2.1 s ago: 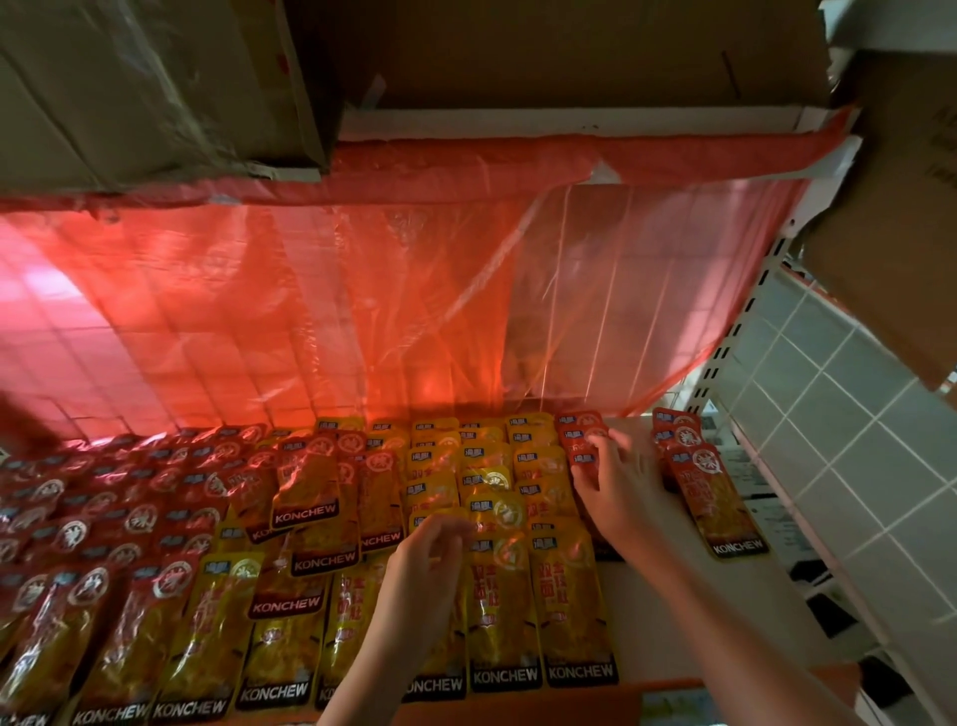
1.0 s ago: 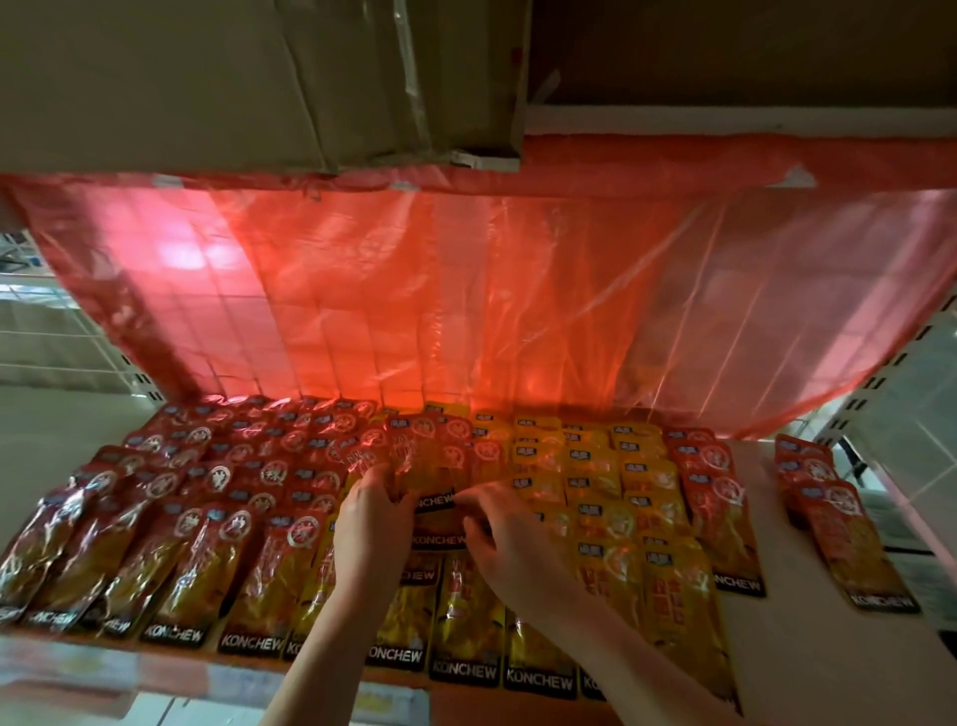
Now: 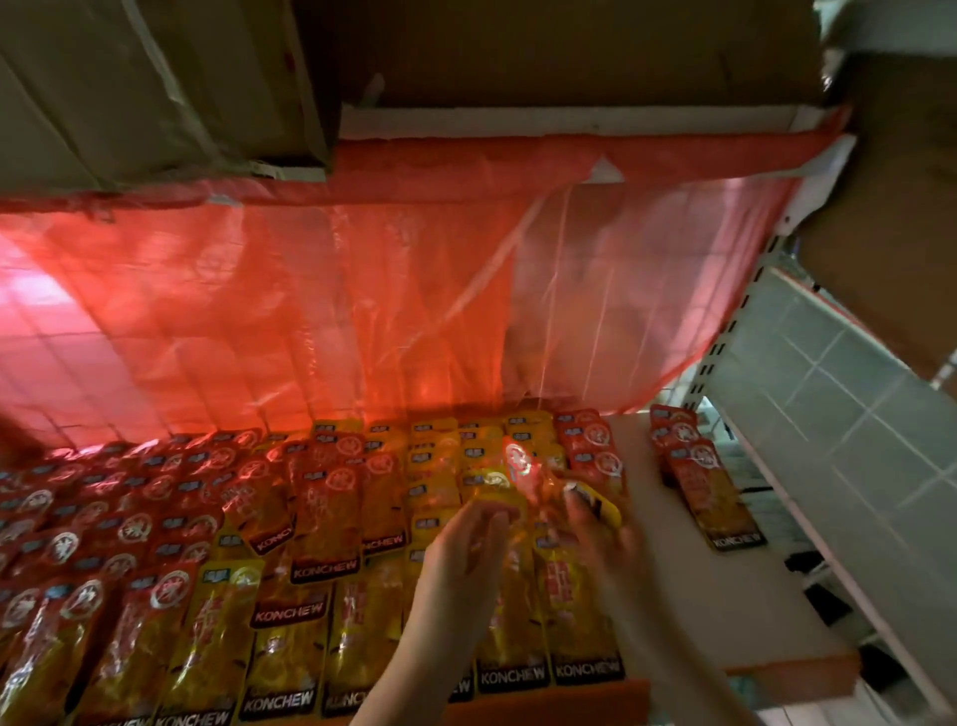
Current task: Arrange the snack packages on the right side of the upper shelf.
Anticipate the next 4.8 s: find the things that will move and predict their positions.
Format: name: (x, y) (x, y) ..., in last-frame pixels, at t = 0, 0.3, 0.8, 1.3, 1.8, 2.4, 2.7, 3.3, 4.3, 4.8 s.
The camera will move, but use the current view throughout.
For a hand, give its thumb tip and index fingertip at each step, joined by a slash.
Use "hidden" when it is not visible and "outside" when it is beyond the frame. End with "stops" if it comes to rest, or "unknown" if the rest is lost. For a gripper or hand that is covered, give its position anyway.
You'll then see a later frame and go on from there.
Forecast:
red KONCHEW snack packet: (556, 484) (625, 511) (623, 525) (624, 528) (614, 506) stops
red KONCHEW snack packet: (326, 522) (326, 522) (326, 522) (326, 522) (326, 522) (326, 522) (322, 521) (347, 549) (624, 546) (626, 551)
left hand: (505, 513)/(527, 513) (530, 527)/(550, 520) (521, 533)/(535, 517) (532, 535)/(543, 522) (430, 541)/(433, 511) (342, 540)/(287, 516) (348, 564)/(299, 529) (353, 529)/(321, 495) (518, 561)/(531, 542) (511, 563)/(525, 545)
right hand: (560, 484)/(553, 479) (622, 557)/(618, 493) (598, 570)/(609, 509) (613, 563)/(612, 527) (572, 529)/(561, 512) (401, 543)/(384, 524) (374, 557)/(358, 530) (346, 621)/(356, 516) (625, 593)/(625, 524) (605, 587)/(621, 546)

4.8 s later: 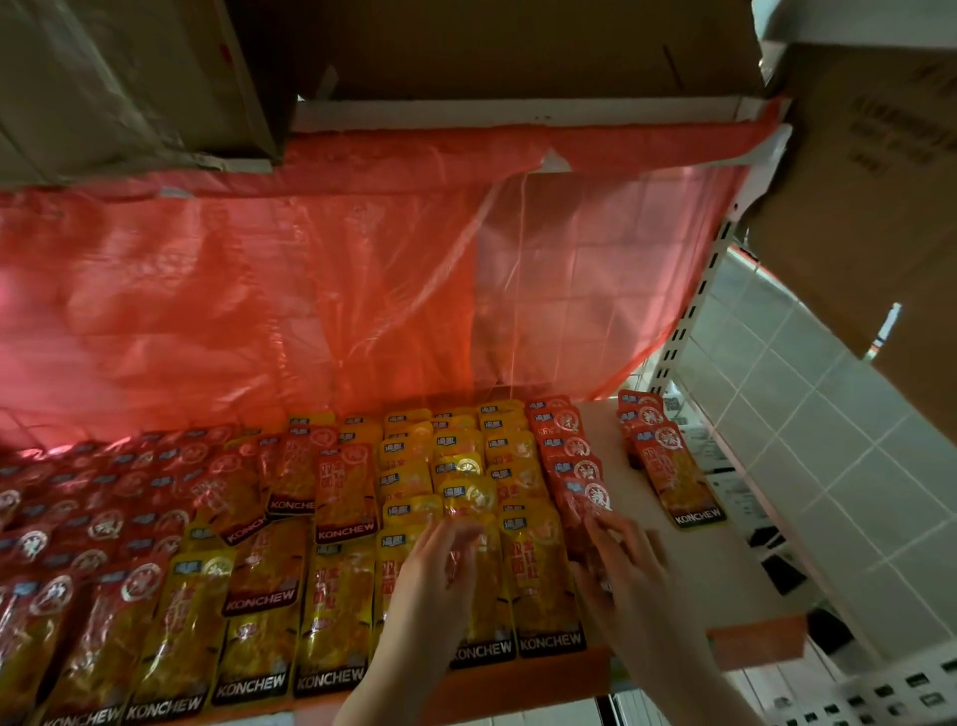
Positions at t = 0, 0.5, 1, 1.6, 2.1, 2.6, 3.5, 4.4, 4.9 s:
red KONCHEW snack packet: (345, 493) (345, 493) (345, 493) (345, 493) (339, 484) (435, 469) (610, 561) (619, 571) (619, 571)
red KONCHEW snack packet: (677, 473) (677, 473) (677, 473) (677, 473) (677, 473) (677, 473) (677, 473) (667, 444) (642, 441)
left hand: (476, 544)/(489, 526) (465, 552)/(483, 536) (425, 548)/(443, 531) (321, 511)/(308, 497) (334, 502)/(305, 471) (401, 489)/(417, 456) (555, 557)/(551, 515) (576, 534)/(579, 500) (576, 484)/(582, 456)
right hand: (568, 564)/(585, 525) (597, 537)/(605, 502) (595, 516)/(594, 486) (403, 507)/(387, 480) (361, 534)/(361, 495) (444, 457)/(453, 434) (613, 525)/(609, 519) (655, 479)/(666, 455) (621, 445)/(653, 416)

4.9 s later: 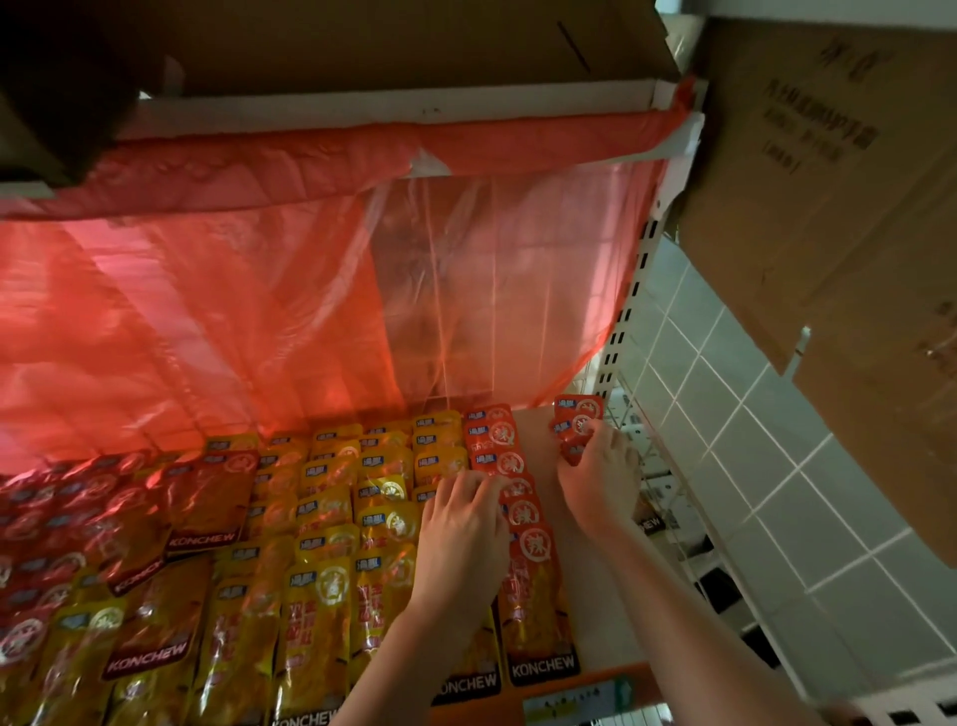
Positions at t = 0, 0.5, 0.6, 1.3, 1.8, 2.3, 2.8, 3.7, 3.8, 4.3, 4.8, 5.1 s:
red KONCHEW snack packet: (585, 449) (547, 444) (545, 443) (497, 485) (403, 512) (401, 504) (415, 545) stops
red KONCHEW snack packet: (576, 427) (537, 428) (535, 427) (510, 455) (412, 503) (462, 518) (511, 466) (553, 464) (555, 469) (549, 466) stops
red KONCHEW snack packet: (579, 407) (534, 410) stops
left hand: (498, 508)/(505, 477) (485, 503)/(493, 472) (481, 503)/(487, 472) (518, 527)/(493, 456) (407, 511)/(388, 478) (465, 512)/(468, 499) (498, 470)/(515, 467) (474, 488)/(491, 481) (471, 490)/(489, 484) (452, 496)/(469, 489) (427, 500)/(448, 491) (422, 493)/(442, 488)
right hand: (560, 455)/(594, 423) (533, 449)/(554, 424) (530, 441)/(546, 426) (469, 428)/(483, 428) (416, 469)/(426, 463) (470, 448)/(454, 425) (483, 531)/(501, 467) (594, 492)/(547, 455) (583, 496)/(545, 465) (543, 446)/(564, 429) (541, 433)/(547, 433) (550, 439)/(545, 411)

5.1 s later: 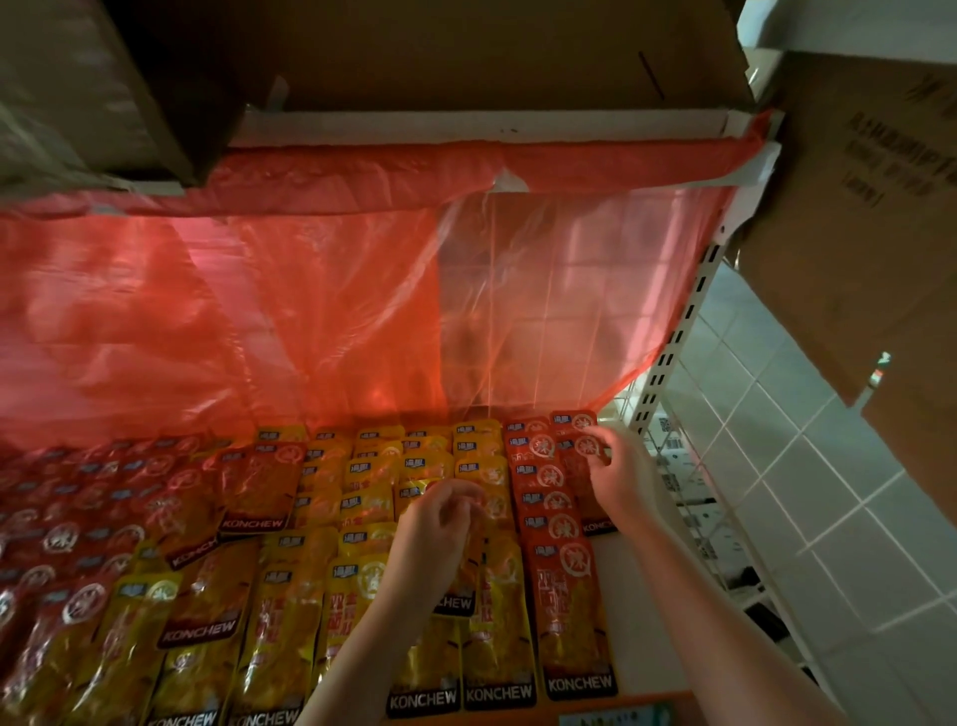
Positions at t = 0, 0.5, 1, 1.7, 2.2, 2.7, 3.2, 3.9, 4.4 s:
red KONCHEW snack packet: (464, 569) (464, 569) (464, 569) (464, 569) (464, 569) (464, 569) (464, 569) (464, 569) (461, 528)
red KONCHEW snack packet: (586, 482) (581, 455) stops
red KONCHEW snack packet: (259, 491) (259, 491) (259, 491) (268, 480) (338, 469) (541, 498) (607, 497) (595, 504) (594, 503)
left hand: (468, 498)/(489, 495) (434, 503)/(455, 496) (269, 527)/(269, 477) (220, 525)/(224, 475) (315, 497)/(311, 470) (443, 509)/(460, 495) (480, 494)/(493, 475) (465, 507)/(477, 489) (463, 526)/(442, 483)
right hand: (590, 456)/(586, 428) (576, 433)/(565, 419) (358, 523)/(334, 515) (314, 551)/(288, 543) (342, 481)/(373, 452) (543, 482)/(561, 454) (622, 484)/(615, 473) (608, 494)/(608, 479) (611, 495)/(613, 480)

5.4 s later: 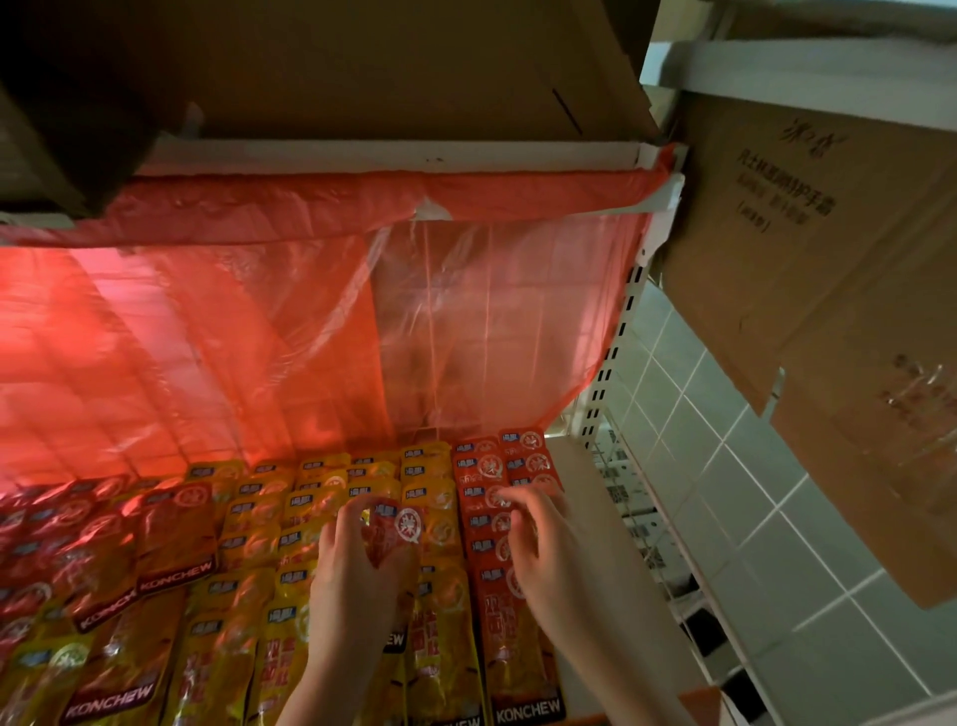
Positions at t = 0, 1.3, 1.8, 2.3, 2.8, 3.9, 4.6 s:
red KONCHEW snack packet: (392, 561) (576, 531) (558, 544) (559, 546) (551, 531) stops
red KONCHEW snack packet: (97, 573) (97, 573) (97, 573) (97, 573) (97, 573) (85, 564) (63, 555)
left hand: (417, 543)/(382, 492) (439, 549)/(457, 538) (432, 551)/(447, 536) (424, 556)/(441, 540) (289, 572)/(303, 542) (103, 588)/(45, 586) (49, 590)/(41, 537)
right hand: (507, 513)/(496, 493) (573, 525)/(584, 510) (553, 529)/(572, 512) (564, 523)/(580, 509) (471, 524)/(470, 501) (156, 583)/(141, 565) (147, 582)/(141, 577)

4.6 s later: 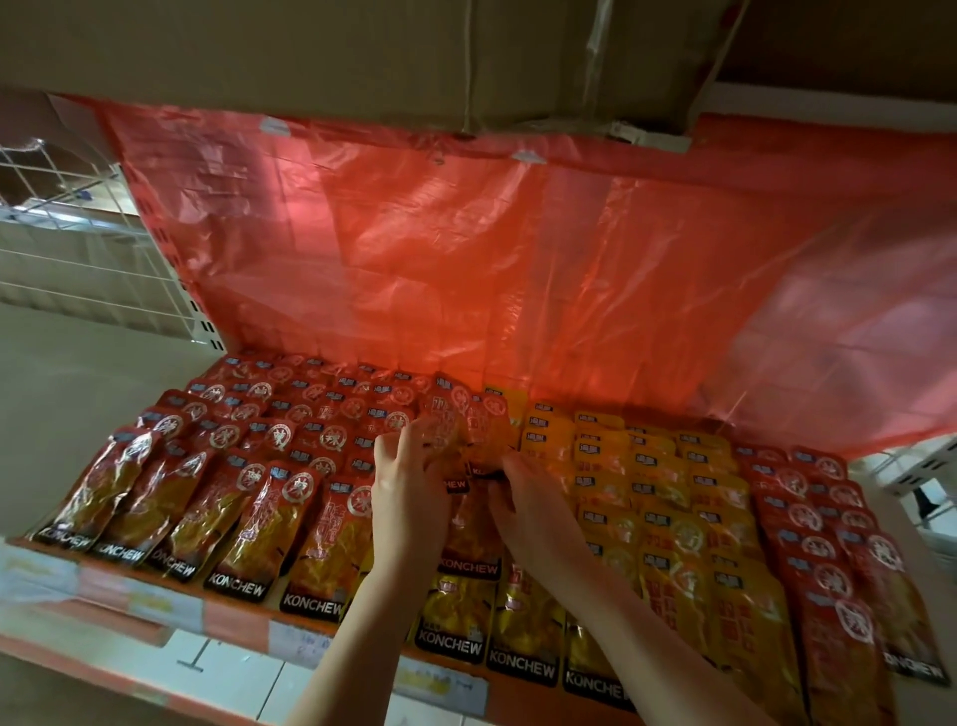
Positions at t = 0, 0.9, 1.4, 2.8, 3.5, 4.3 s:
red KONCHEW snack packet: (443, 431) (681, 534) (873, 589) (907, 644) (922, 658) (922, 658)
left hand: (430, 456)/(431, 412) (596, 528)/(613, 516) (679, 549)/(692, 530) (769, 560)/(779, 542) (608, 518)/(615, 491) (495, 456)/(451, 425)
right hand: (489, 476)/(480, 470) (690, 507)/(684, 488) (865, 554)/(864, 561) (898, 621)/(918, 609) (771, 554)/(760, 534) (580, 512)/(560, 507)

